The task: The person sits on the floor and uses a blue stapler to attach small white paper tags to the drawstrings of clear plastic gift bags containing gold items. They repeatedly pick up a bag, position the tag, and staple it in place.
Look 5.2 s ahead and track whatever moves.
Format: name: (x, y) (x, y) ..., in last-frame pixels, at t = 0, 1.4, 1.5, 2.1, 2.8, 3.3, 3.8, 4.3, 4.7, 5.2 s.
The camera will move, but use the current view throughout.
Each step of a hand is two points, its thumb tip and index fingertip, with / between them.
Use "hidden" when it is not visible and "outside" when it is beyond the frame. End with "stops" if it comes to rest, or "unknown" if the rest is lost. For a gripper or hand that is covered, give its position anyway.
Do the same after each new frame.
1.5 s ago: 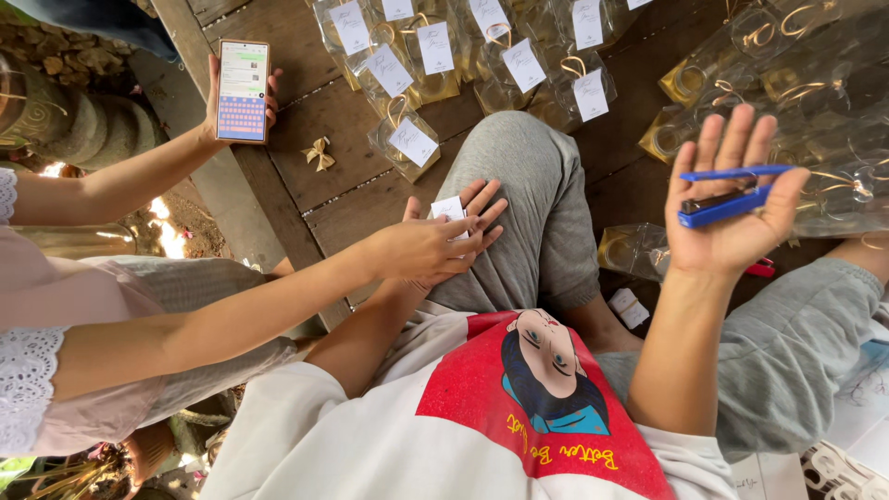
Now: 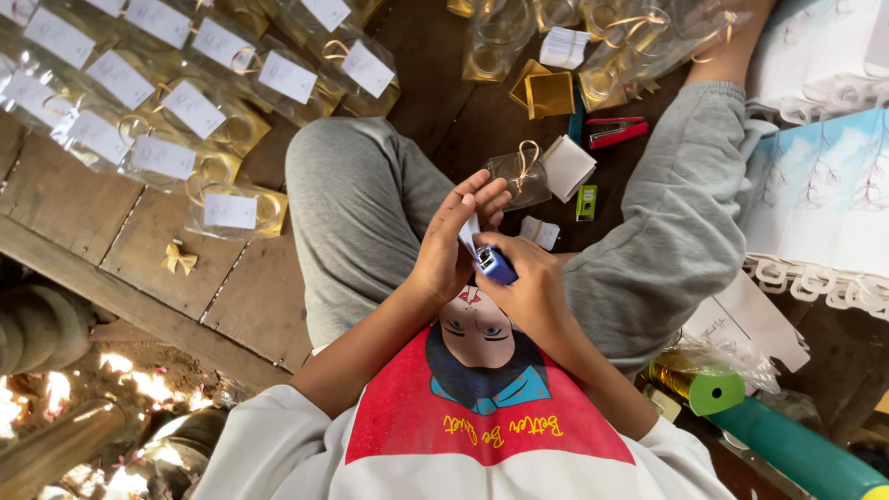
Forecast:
blue stapler: (495, 264) (594, 217) (583, 203) (553, 185) (559, 184) (555, 193) (559, 194) (567, 178) (544, 178) (538, 176)
small white paper tag: (468, 231) (541, 212) (545, 214) (527, 196) (526, 202) (524, 207) (523, 205) (520, 204) (512, 204) (509, 207)
left hand: (466, 197)/(484, 172) (512, 212)/(511, 197) (503, 186)/(508, 171) (509, 179)/(516, 175) (515, 188)/(515, 181) (517, 191)/(515, 181) (516, 192)/(513, 184) (512, 194)/(512, 184) (514, 185)/(506, 178) (513, 186)/(506, 178)
right hand: (468, 262)/(476, 236) (560, 209)/(568, 204) (552, 203)/(562, 195) (534, 178)/(545, 175) (532, 184)/(539, 175) (536, 190)/(542, 181) (539, 187)/(545, 181) (617, 166)/(567, 154) (582, 175)/(538, 162) (571, 169)/(531, 168)

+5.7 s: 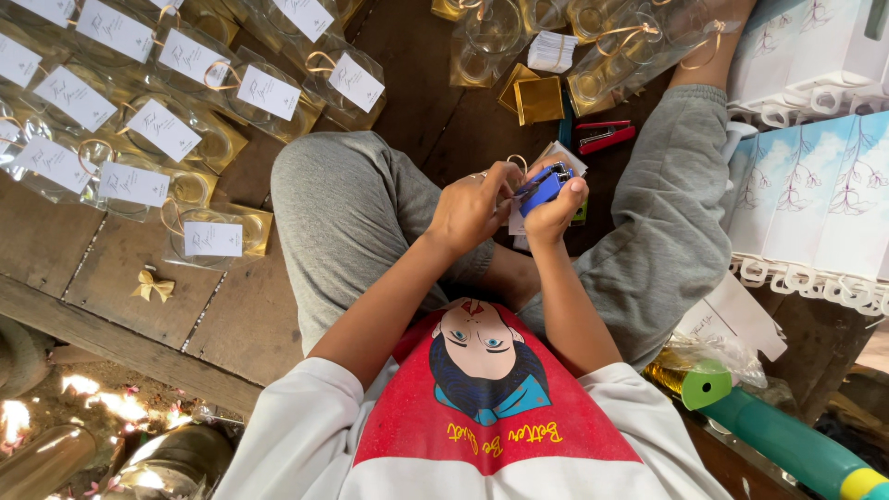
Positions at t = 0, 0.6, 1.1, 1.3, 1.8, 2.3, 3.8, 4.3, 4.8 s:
blue stapler: (543, 187) (553, 191) (544, 189) (543, 189) (543, 190) (589, 195) (568, 185) (549, 188) (551, 183)
right hand: (580, 179)/(529, 181) (596, 202)/(546, 180) (580, 193)/(533, 183) (578, 193)/(531, 182) (576, 191)/(530, 183) (563, 176)/(567, 181) (619, 189)/(568, 164) (589, 181)/(541, 177) (594, 173)/(543, 176)

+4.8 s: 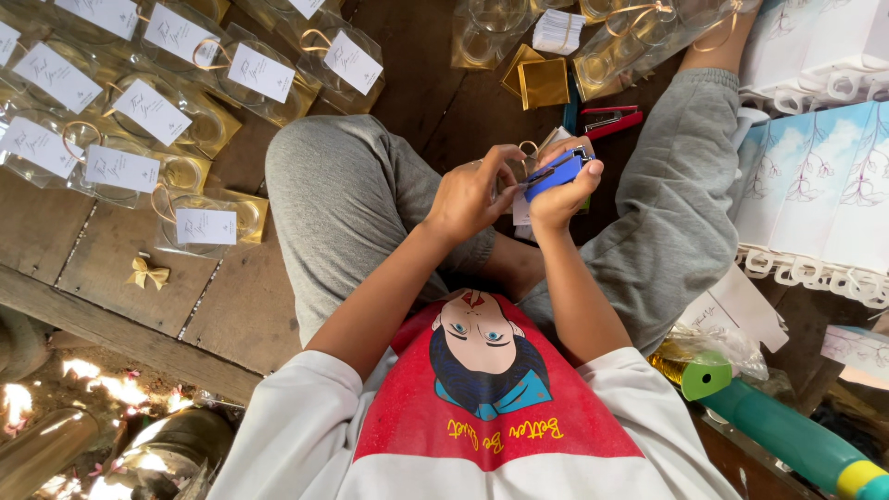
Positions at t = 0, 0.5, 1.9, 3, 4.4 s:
left hand: (512, 190)/(520, 155) (516, 186)/(522, 161) (526, 212)/(537, 148) (531, 200)/(533, 167) (531, 188)/(532, 187)

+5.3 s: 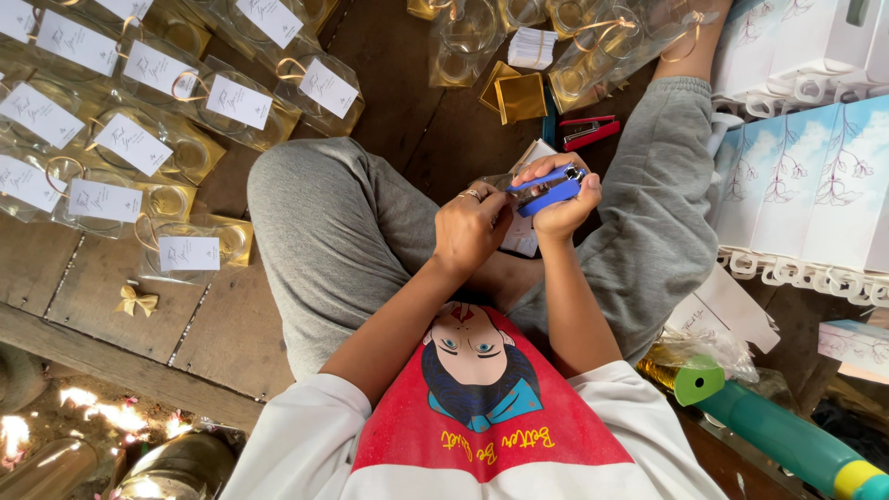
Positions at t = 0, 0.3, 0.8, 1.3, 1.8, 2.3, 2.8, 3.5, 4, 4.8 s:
blue stapler: (547, 190) (552, 193) (549, 192) (553, 181) (555, 180) (555, 178) (549, 194) (608, 195) (549, 199) (524, 220)
small white paper tag: (518, 228) (518, 228) (520, 230) (521, 231) (524, 231) (523, 229) (521, 228) (525, 209) (519, 214) hidden
left hand: (510, 200)/(508, 203) (512, 198)/(511, 202) (509, 198)/(511, 202) (512, 197)/(515, 200) (516, 195)/(514, 199) (513, 193)/(514, 196) (515, 194)/(509, 192) (513, 194)/(515, 191) stops
right hand: (597, 177)/(541, 179) (603, 186)/(547, 183) (596, 180)/(546, 181) (600, 152)/(551, 167) (602, 154)/(551, 168) (602, 152)/(552, 167) (595, 185)/(543, 186) (668, 177)/(612, 171) (528, 195)/(547, 189) (512, 190)/(522, 199)

